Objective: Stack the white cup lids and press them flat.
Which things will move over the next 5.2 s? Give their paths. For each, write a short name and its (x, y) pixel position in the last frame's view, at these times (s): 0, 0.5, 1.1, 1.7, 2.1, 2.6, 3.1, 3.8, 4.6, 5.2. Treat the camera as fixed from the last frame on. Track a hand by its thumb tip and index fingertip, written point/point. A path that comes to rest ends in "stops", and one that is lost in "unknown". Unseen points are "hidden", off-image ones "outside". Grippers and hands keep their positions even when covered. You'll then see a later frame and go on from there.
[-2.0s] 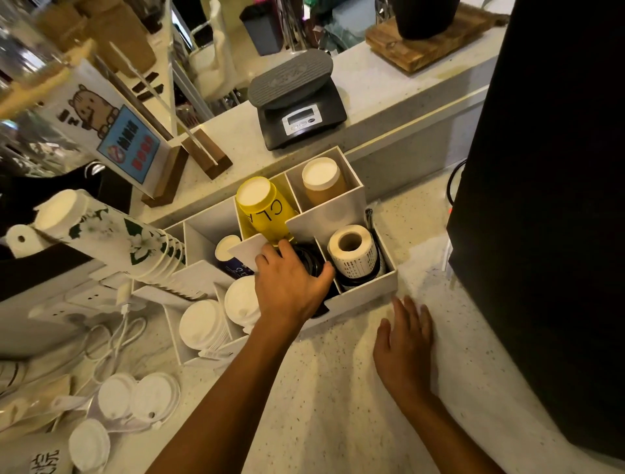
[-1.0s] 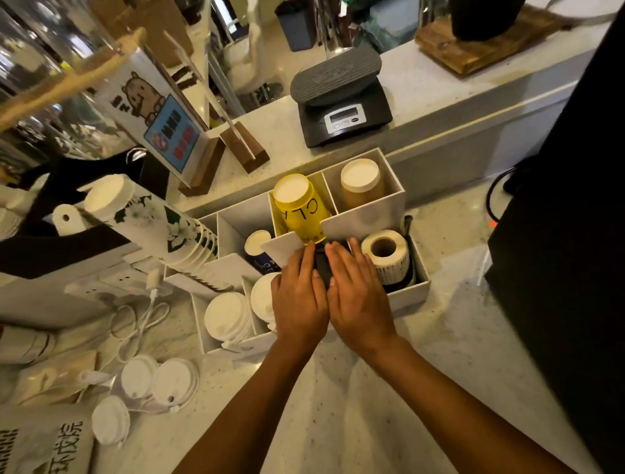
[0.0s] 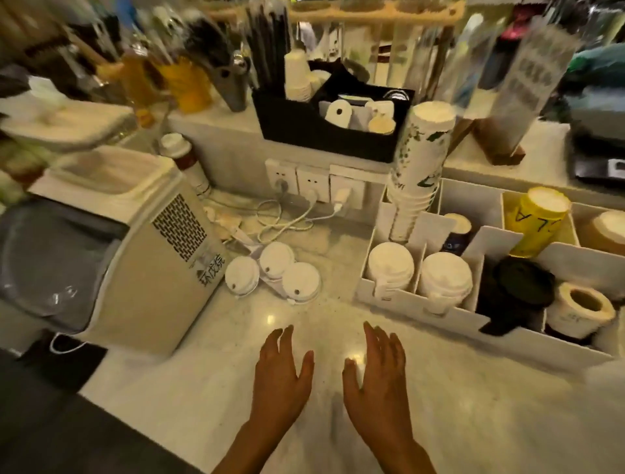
white cup lid: (301, 281) (301, 281) (297, 281) (283, 330) (276, 356) (283, 378) (311, 393) (329, 432) (332, 439) (332, 439)
left hand: (310, 350)/(290, 324) (251, 316)/(230, 296) (278, 310)/(262, 288) (279, 349)/(271, 331) (266, 369)/(268, 353) (268, 379)/(266, 371) (287, 398)/(290, 389) (308, 423)/(307, 411) (247, 299)/(220, 287) (246, 288)/(219, 273)
right hand: (349, 353)/(370, 321) (286, 314)/(310, 287) (283, 292)/(307, 264) (280, 316)/(286, 328) (285, 352)/(289, 354) (260, 409)/(303, 359) (283, 418)/(324, 381) (303, 448)/(346, 423) (253, 276)/(256, 267) (246, 263)/(251, 261)

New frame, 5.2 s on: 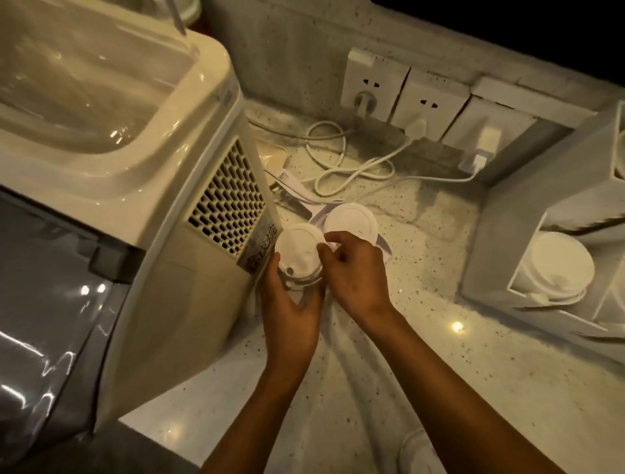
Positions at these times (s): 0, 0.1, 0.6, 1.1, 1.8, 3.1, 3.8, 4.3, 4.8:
white cup lid: (300, 252) (301, 255) (338, 363) (360, 453) (395, 471) outside (432, 468) outside outside
left hand: (324, 280)/(278, 249) (322, 284)/(278, 252) (311, 368)/(296, 330) (339, 441)/(337, 393) (371, 471)/(371, 452) outside/(421, 448) (423, 470)/(428, 428) (445, 425)/(441, 375) (445, 430)/(450, 387)
right hand: (323, 240)/(325, 232) (326, 245)/(331, 240) (355, 373)/(372, 385) (364, 426)/(354, 419) outside/(437, 443) outside/(467, 458) outside/(455, 440) (467, 419)/(488, 382) (473, 419)/(478, 382)

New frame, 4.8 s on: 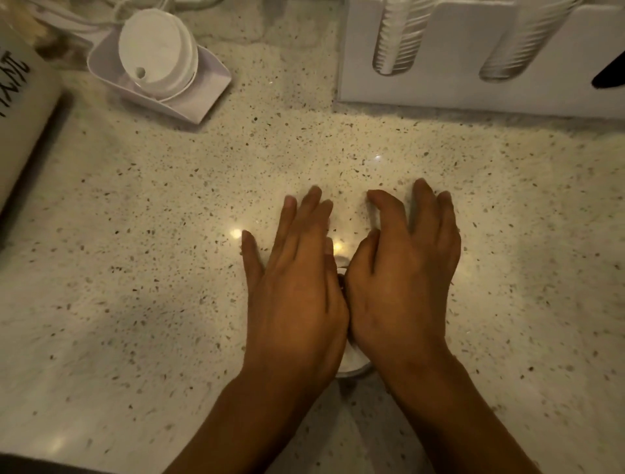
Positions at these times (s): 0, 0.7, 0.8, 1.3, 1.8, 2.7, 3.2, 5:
white cup lid: (350, 347) (353, 303) (350, 305) (341, 314) (343, 311) (343, 311) (343, 311) hidden
white cup lid: (157, 53) (157, 53) (157, 53) (157, 53) (157, 53) (147, 34) (142, 27) (342, 314)
left hand: (324, 249)/(328, 197) (335, 265)/(330, 213) (337, 264)/(332, 213) (340, 271)/(324, 212) (255, 132)/(241, 103) (161, 39)/(124, 9) (120, 1)/outside (315, 262)/(320, 260)
right hand: (378, 237)/(378, 191) (356, 292)/(354, 236) (355, 296)/(354, 238) (354, 304)/(351, 240) (268, 164)/(271, 114) (254, 153)/(262, 100) (254, 153)/(261, 101) (306, 375)/(357, 255)

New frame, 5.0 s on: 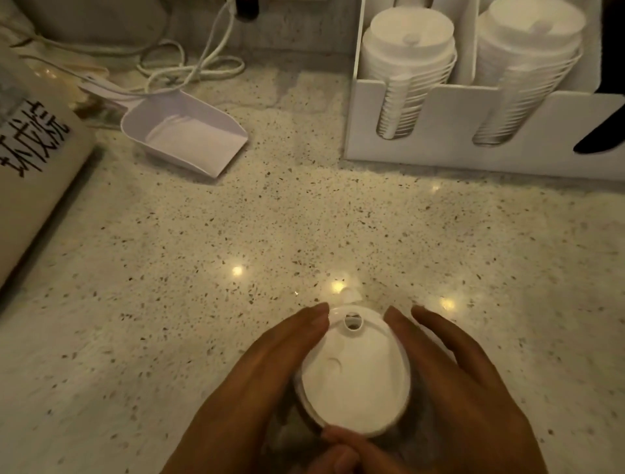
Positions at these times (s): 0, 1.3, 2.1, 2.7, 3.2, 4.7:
white cup lid: (353, 369) (361, 379) (375, 380) (375, 372) (433, 212) (440, 172)
left hand: (325, 312)/(330, 311) (325, 290)/(310, 228) (340, 313)/(336, 261) (342, 322)/(352, 288) (407, 152)/(429, 197) (404, 134)/(412, 146)
right hand: (324, 441)/(368, 309) (389, 262)/(408, 210) (394, 273)/(391, 235) (377, 345)/(374, 318) (462, 152)/(448, 204) (444, 183)/(435, 152)

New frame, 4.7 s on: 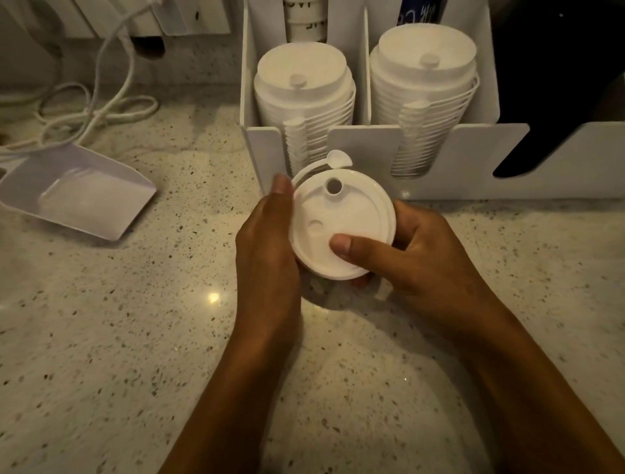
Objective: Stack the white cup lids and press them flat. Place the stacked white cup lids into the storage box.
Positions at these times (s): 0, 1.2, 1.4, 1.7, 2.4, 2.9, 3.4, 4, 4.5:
white cup lid: (343, 224) (368, 259) (343, 212) (347, 206) outside (425, 22) (420, 35) (411, 30) (419, 30)
left hand: (301, 183)/(321, 189) (343, 212)/(352, 227) (307, 189)/(326, 197) (335, 186)/(342, 185) (383, 222)/(380, 212) (362, 240)/(352, 227) (362, 242)/(353, 228) (362, 244)/(349, 223) (376, 225)/(350, 211)
right hand: (344, 240)/(339, 200) (382, 201)/(363, 183) (360, 217)/(373, 160) (314, 276)/(358, 157) (409, 25)/outside (393, 25)/(447, 18) (391, 59)/(445, 25) (327, 74)/outside (321, 100)/(381, 15)

